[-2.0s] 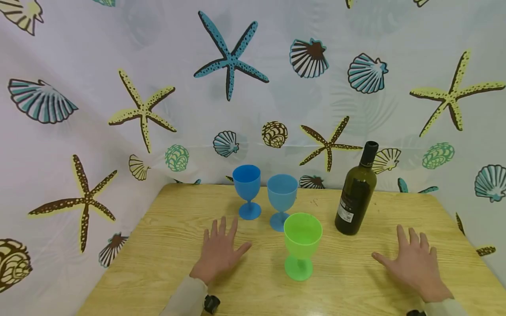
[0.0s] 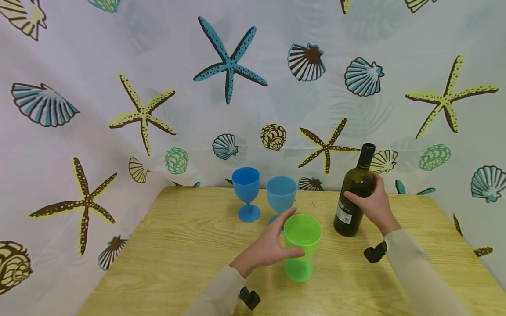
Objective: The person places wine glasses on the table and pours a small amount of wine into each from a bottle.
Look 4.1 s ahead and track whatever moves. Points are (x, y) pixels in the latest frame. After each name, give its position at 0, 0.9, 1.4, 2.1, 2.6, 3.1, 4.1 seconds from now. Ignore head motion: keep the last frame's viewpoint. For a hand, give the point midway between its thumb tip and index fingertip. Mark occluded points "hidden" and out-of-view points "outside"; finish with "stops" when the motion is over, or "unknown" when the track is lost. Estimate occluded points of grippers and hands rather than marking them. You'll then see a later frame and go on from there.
green plastic wine glass: (301, 248) (301, 249) (302, 249) (298, 246) (295, 244) (292, 241) (289, 237)
dark green wine bottle: (355, 195) (354, 196) (355, 202) (368, 213) (369, 221) (368, 225) (367, 231)
left hand: (283, 219) (284, 220) (284, 220) (279, 217) (277, 216) (273, 213) (271, 210)
right hand: (335, 178) (330, 178) (331, 183) (339, 195) (339, 205) (335, 213) (327, 218)

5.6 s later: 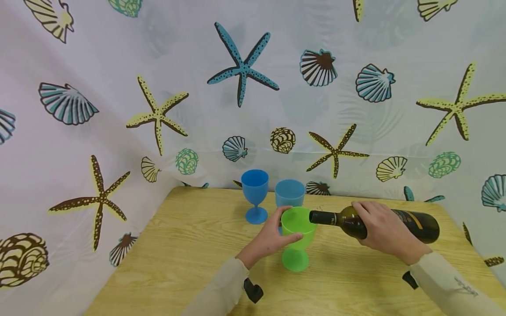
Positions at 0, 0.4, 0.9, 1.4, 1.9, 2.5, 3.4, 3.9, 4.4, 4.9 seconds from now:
dark green wine bottle: (379, 224) (380, 222) (382, 219) (383, 217) stops

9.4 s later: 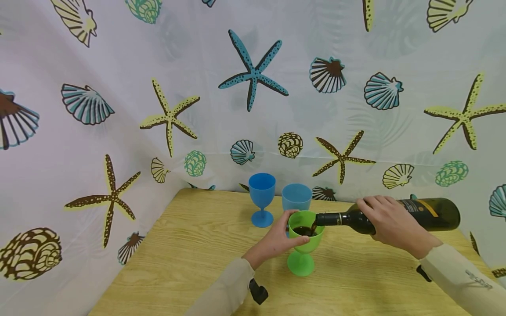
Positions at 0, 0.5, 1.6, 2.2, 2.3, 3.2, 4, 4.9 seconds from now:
green plastic wine glass: (304, 244) (304, 244) (304, 243) (303, 243) (303, 243) (305, 244) (305, 243) (279, 236)
dark green wine bottle: (391, 216) (392, 216) (387, 229) (379, 235) (378, 236) (374, 226) (392, 223) (393, 224)
left hand: (285, 216) (286, 216) (286, 216) (285, 216) (285, 216) (286, 216) (286, 215) (262, 210)
right hand: (339, 213) (339, 212) (337, 219) (334, 222) (334, 223) (340, 210) (365, 203) (368, 204)

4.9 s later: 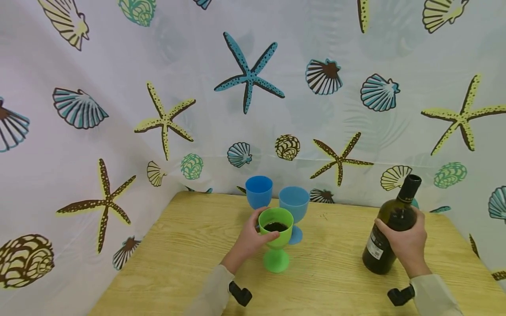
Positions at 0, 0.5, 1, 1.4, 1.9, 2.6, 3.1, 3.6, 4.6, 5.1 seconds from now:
green plastic wine glass: (276, 240) (246, 227) (225, 218) (214, 212) stops
dark blue plastic wine glass: (259, 199) (259, 199) (259, 199) (259, 199) (259, 199) (259, 199) (259, 199) (260, 203) (259, 208) (256, 216)
left hand: (259, 213) (231, 202) (212, 194) (202, 190) (197, 188) (223, 178) (245, 183) (247, 183) (244, 187) (242, 195)

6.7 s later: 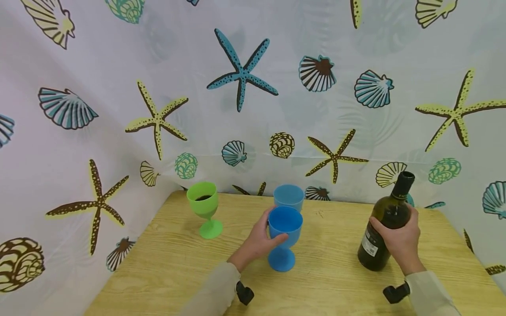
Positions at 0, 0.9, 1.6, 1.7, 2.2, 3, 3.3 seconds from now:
dark blue plastic wine glass: (284, 239) (297, 243) (298, 244) (298, 244) (301, 246) (301, 246) hidden
dark green wine bottle: (386, 224) (368, 231) (368, 235) (370, 233) (376, 230) (383, 222) (383, 219)
left hand: (267, 212) (279, 214) (280, 216) stops
right hand: (360, 204) (336, 214) (327, 221) (327, 221) (331, 220) (334, 217) (334, 216)

